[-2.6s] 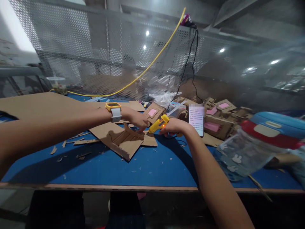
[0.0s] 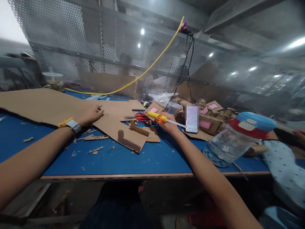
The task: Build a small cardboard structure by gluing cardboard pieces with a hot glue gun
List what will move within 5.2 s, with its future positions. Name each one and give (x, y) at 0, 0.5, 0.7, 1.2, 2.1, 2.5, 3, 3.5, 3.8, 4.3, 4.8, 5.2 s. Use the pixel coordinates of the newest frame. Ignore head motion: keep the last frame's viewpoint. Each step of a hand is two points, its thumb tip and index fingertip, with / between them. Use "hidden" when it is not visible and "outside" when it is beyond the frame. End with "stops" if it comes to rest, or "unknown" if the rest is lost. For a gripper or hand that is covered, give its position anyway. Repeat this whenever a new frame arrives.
cardboard structure with glued side walls: (126, 134) (126, 134) (125, 133) (129, 127) (130, 135) (131, 136) (132, 137) (131, 135) (130, 134) stops
left hand: (103, 110)/(100, 113) (111, 116)/(106, 111) (113, 119)/(108, 112) (110, 99)/(110, 99) (131, 131)/(133, 126) (134, 144)/(132, 147) (139, 148)/(134, 151) (138, 147)/(135, 150) (138, 148)/(135, 150) stops

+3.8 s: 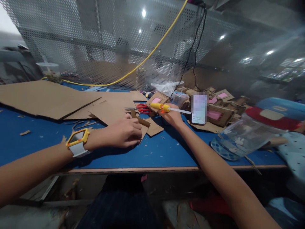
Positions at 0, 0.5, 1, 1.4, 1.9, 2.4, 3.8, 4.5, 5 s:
yellow hot glue gun: (160, 107) (160, 108) (161, 107) (161, 106) (161, 107) (161, 107) (163, 105) (166, 115) (170, 116)
left hand: (140, 140)/(136, 143) (139, 141)/(136, 145) (138, 142)/(135, 145) (137, 141)/(136, 145) (129, 132)/(128, 137) stops
right hand: (159, 110)/(159, 113) (158, 110)/(159, 113) (159, 111)/(160, 113) (159, 111)/(159, 113) (159, 111)/(159, 113) (158, 110)/(158, 113) (157, 110)/(158, 110) (159, 119)/(164, 121) (162, 102)/(164, 109)

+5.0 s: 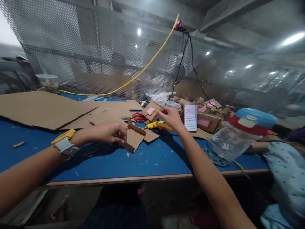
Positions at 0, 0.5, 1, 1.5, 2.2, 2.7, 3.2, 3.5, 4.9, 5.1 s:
left hand: (125, 142)/(124, 146) (124, 142)/(124, 145) (125, 141)/(124, 145) (126, 143)/(124, 145) (126, 142)/(124, 145) (126, 142)/(124, 144) (127, 142)/(125, 145) (126, 142)/(124, 145) (130, 145)/(126, 147) (134, 148)/(133, 152)
right hand: (156, 111)/(158, 118) (131, 126)/(134, 127) (134, 126)/(135, 130) (134, 126)/(137, 129) (135, 126)/(137, 128) (134, 127)/(136, 129) stops

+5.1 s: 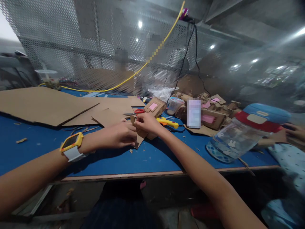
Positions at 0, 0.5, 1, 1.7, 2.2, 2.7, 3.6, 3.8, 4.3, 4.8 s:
cardboard structure with glued side walls: (134, 132) (133, 131) (133, 131) (133, 133) (122, 138) stops
left hand: (136, 144)/(135, 149) (138, 145)/(135, 148) (138, 146)/(135, 149) (134, 139)/(129, 140) (129, 128)/(120, 134) (130, 124)/(117, 136) (127, 130)/(118, 137) (120, 135)/(114, 138) (115, 140)/(117, 141) (116, 140)/(118, 139)
right hand: (136, 123)/(136, 126) (136, 123)/(135, 126) (136, 123)/(137, 126) (135, 122)/(136, 126) (129, 127)/(132, 130) (129, 127)/(134, 131) (130, 130)/(133, 132) (133, 135)/(131, 132) (133, 136)/(131, 133) (133, 136)/(133, 135)

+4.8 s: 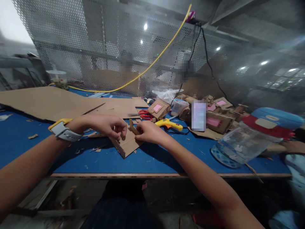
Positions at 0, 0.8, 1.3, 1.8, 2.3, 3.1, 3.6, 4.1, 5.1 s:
cardboard structure with glued side walls: (126, 139) (120, 135) (122, 132) (121, 127) (123, 120) stops
left hand: (121, 140)/(123, 139) (122, 121)/(124, 123) (122, 117)/(125, 119) (113, 112)/(123, 114) (125, 115)/(126, 107) (122, 121)/(127, 108) (119, 115)/(121, 110) unknown
right hand: (137, 136)/(137, 135) (132, 127)/(133, 129) (137, 122)/(136, 123) (134, 118)/(137, 118) (143, 116)/(139, 116) (145, 116)/(140, 116) (143, 118)/(139, 118) (141, 119)/(140, 119) (195, 97)/(198, 93)

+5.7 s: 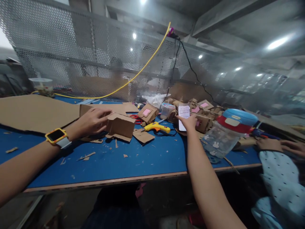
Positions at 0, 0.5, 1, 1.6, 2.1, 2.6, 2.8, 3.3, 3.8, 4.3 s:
yellow hot glue gun: (156, 127) (156, 127) (156, 127) (156, 127) (156, 127) (156, 127) (149, 126) (145, 124) (136, 107) (92, 114)
cardboard structure with glued side walls: (114, 125) (114, 125) (114, 125) (111, 126) (113, 126) (112, 127) (111, 127) (106, 133) (108, 139) (109, 139)
left hand: (106, 125)/(114, 120) (107, 122)/(114, 118) (107, 118)/(113, 117) (109, 113)/(111, 113) (110, 115)/(112, 116) (108, 117)/(111, 117) (106, 116)/(111, 117) (100, 116)/(106, 117) (105, 122)/(110, 123) (105, 122)/(108, 125)
right hand: (177, 117)/(188, 113) (179, 109)/(192, 106) (120, 129)/(121, 118) (121, 130)/(121, 121) (134, 119)/(131, 110) (163, 123)/(169, 127) (159, 132)/(167, 133) (153, 129)/(161, 128) (153, 114)/(155, 117) (132, 127)/(138, 122)

